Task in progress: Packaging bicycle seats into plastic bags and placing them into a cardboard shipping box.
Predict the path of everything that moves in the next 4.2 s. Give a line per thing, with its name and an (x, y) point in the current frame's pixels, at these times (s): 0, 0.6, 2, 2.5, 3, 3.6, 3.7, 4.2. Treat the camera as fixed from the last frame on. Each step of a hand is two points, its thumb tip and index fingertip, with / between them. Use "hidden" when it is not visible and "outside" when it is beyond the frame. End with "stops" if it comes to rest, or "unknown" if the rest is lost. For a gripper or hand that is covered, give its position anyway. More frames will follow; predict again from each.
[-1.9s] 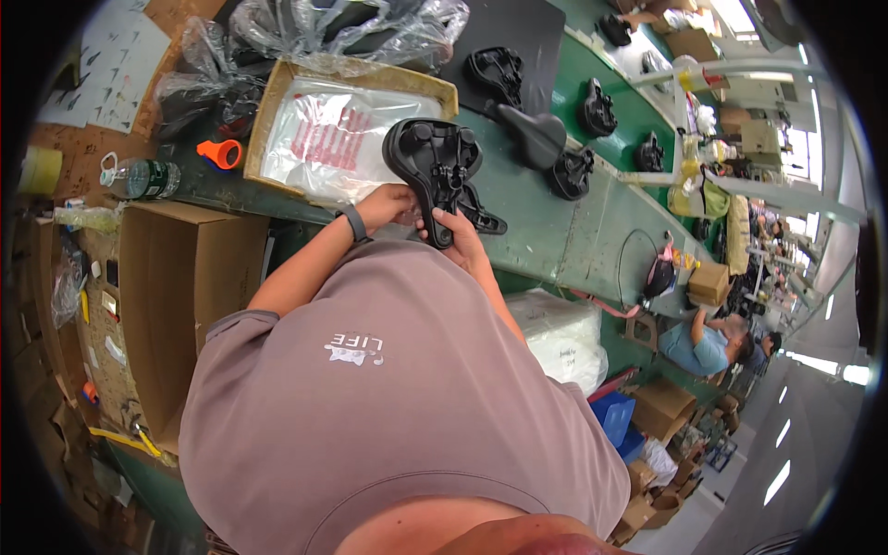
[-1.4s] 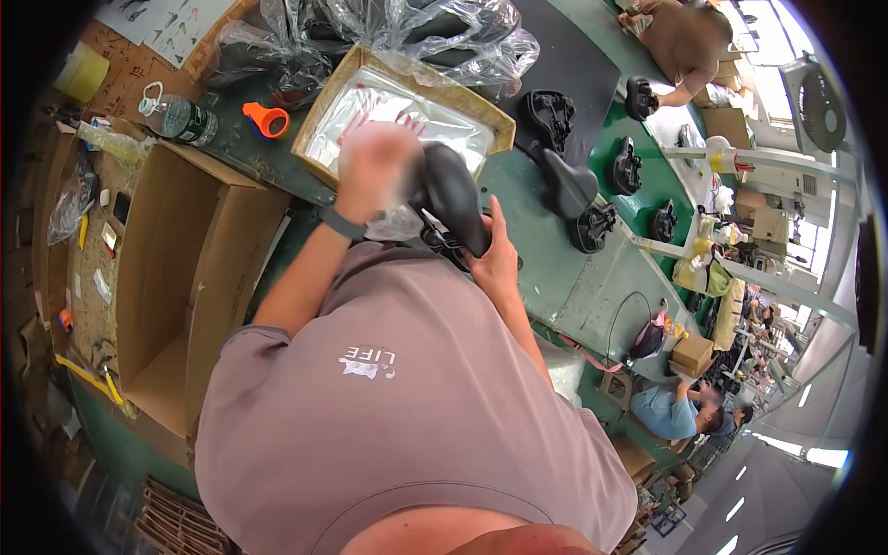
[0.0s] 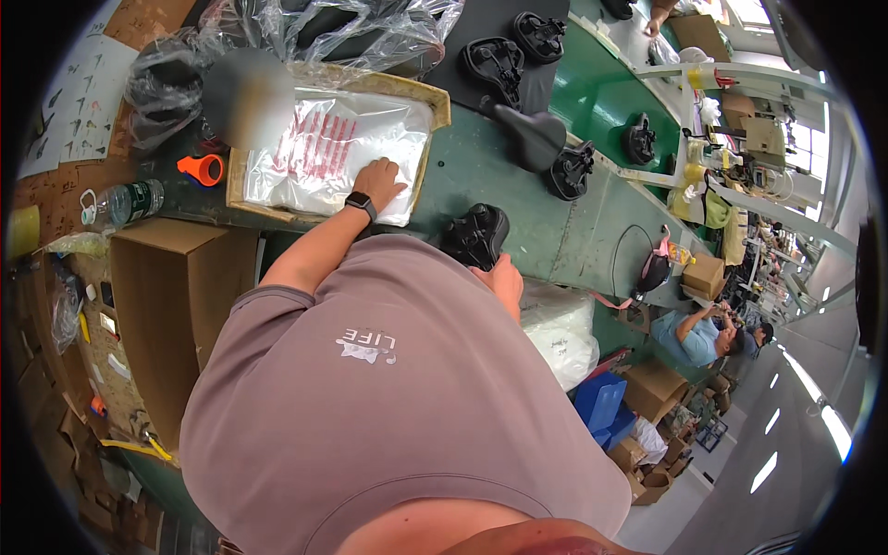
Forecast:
black bicycle seat: (476, 236) (459, 202) (411, 111) (162, 65) (163, 88) stops
black bicycle seat: (534, 135) (534, 135) (534, 135) (534, 135) (530, 140) (479, 245) (479, 243) (451, 189)
clear plastic bag: (340, 153) (336, 152) (426, 123) (163, 60) (163, 90) stops
clear plastic bag: hidden hidden hidden hidden (338, 151) (338, 151) (338, 151) (389, 241)
left hand: (402, 177)/(393, 174) (368, 161)/(364, 156) (376, 196)/(375, 180) (194, 50)/(182, 53) (382, 163)/(389, 157) (386, 157)/(374, 132) (387, 154)/(370, 131) (382, 227)/(398, 220)
right hand: (472, 270)/(500, 256) (445, 253)/(455, 233) (405, 190)/(416, 167) (449, 184)/(442, 175) (489, 131)/(500, 110) (465, 271)/(478, 266) (464, 261)/(465, 262) (442, 250)/(428, 228)

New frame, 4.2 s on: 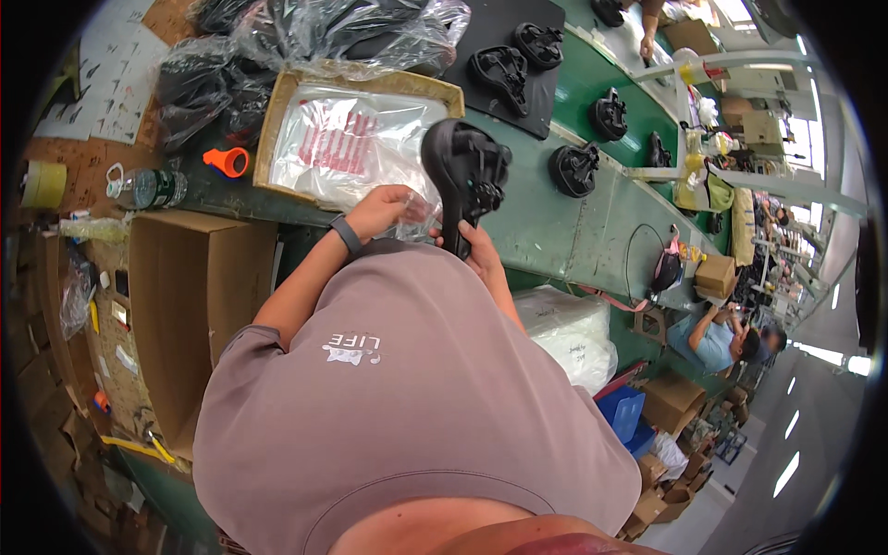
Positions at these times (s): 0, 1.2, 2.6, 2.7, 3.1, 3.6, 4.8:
black bicycle seat: (465, 173) outside hidden hidden hidden hidden hidden
black bicycle seat: (573, 168) (573, 168) (489, 221) (493, 227) (415, 153) (402, 85) hidden
black bicycle seat: (501, 75) (501, 75) (501, 75) (501, 75) (501, 75) (501, 75) (499, 190)
clear plastic bag: (409, 215) outside hidden hidden hidden hidden hidden
clear plastic bag: hidden hidden (361, 147) (360, 148) (347, 146) (384, 89) hidden
left hand: (403, 204)/(417, 198) (271, 15)/(295, 16) (413, 169)/(408, 167) (408, 165)/(405, 164) (358, 145)/(361, 148) (316, 145)/(324, 137) (416, 165)/(407, 164)
right hand: (459, 223)/(446, 208) (505, 150)/(508, 133) (478, 248)/(507, 241) (490, 252)/(493, 243) (413, 195)/(432, 166) (393, 146)/(405, 114) (485, 223)/(496, 218)

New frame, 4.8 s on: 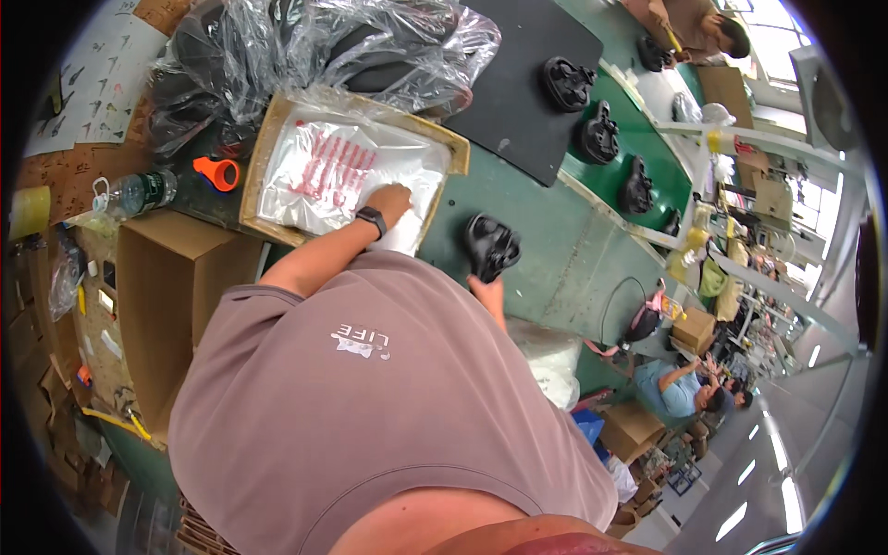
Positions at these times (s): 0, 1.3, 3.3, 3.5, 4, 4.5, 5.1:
black bicycle seat: (491, 246) (376, 170) outside (189, 19) stops
black bicycle seat: (568, 82) (568, 82) (568, 82) (568, 82) (568, 82) (570, 33) (497, 153)
black bicycle seat: (599, 136) (599, 136) (599, 136) (599, 136) (578, 87) (522, 199) (479, 260)
clear plastic bag: (350, 178) (354, 209) outside (190, 23) stops
left hand: (414, 207)/(405, 203) (361, 203)/(364, 199) (234, 30)/(243, 22) (155, 51)/(164, 48) (370, 22)/(366, 8) (572, 69)/(584, 41) (507, 190)/(515, 162)
right hand: (470, 275)/(482, 269) (374, 221)/(375, 205) (478, 187)/(485, 151) (548, 135)/(550, 127) (568, 80)/(585, 91) (490, 221)/(510, 214) (497, 221)/(520, 229)

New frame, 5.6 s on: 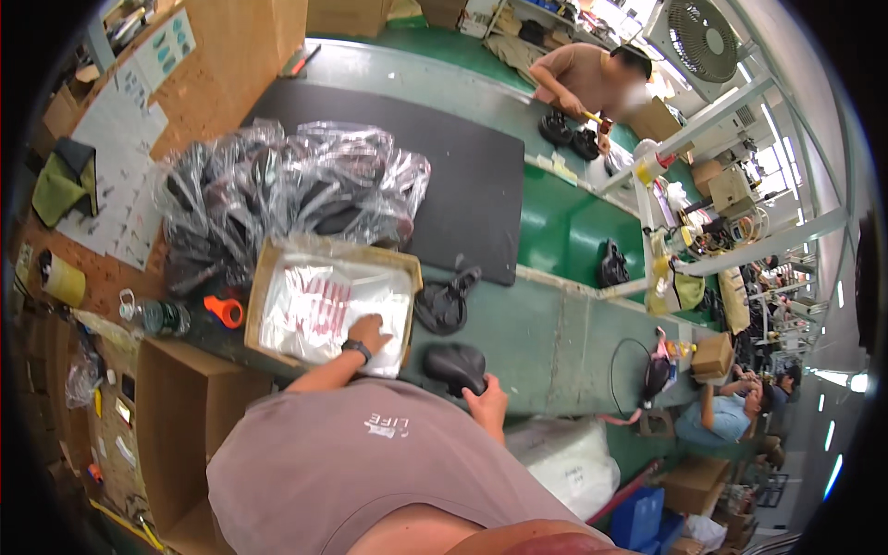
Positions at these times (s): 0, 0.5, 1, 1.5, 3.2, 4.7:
black bicycle seat: (444, 302) (444, 302) (444, 302) (444, 302) (451, 365) (377, 302)
black bicycle seat: (455, 366) (443, 381) (364, 331) (333, 339) hidden hidden
clear plastic bag: (333, 308) (333, 308) (316, 312) (292, 324) hidden hidden
left hand: (392, 329)/(384, 324) (383, 320)/(379, 320) (341, 313)/(344, 314) (290, 340)/(295, 340) (315, 293)/(303, 284) (298, 332)/(307, 327)
right hand: (463, 389)/(487, 371) (447, 414)/(468, 395) (389, 358)/(405, 322) (379, 353)/(378, 304) (485, 373)/(476, 370) (379, 338)/(380, 325)

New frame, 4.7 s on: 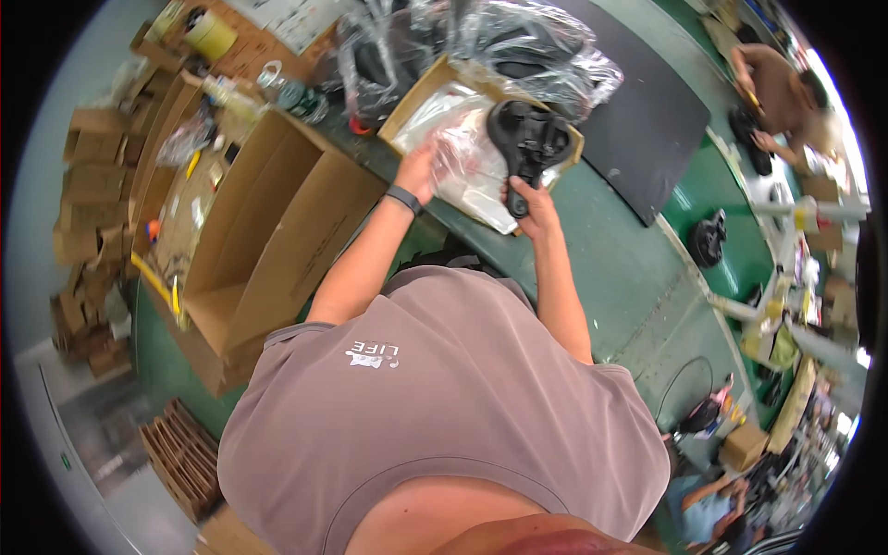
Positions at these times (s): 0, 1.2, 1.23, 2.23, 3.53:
black bicycle seat: (527, 144) (323, 115) (314, 124) (216, 167) (292, 275)
clear plastic bag: (465, 155) (286, 194) (291, 197) (201, 160) (282, 269)
left hand: (435, 140)/(446, 140) (268, 184)/(273, 182) (270, 186)/(276, 184) (224, 153)/(219, 161) (267, 290)/(273, 294)
right hand: (511, 180)/(517, 172) (270, 181)/(281, 165) (268, 183)/(278, 171) (262, 133)/(238, 114) (270, 250)/(271, 251)

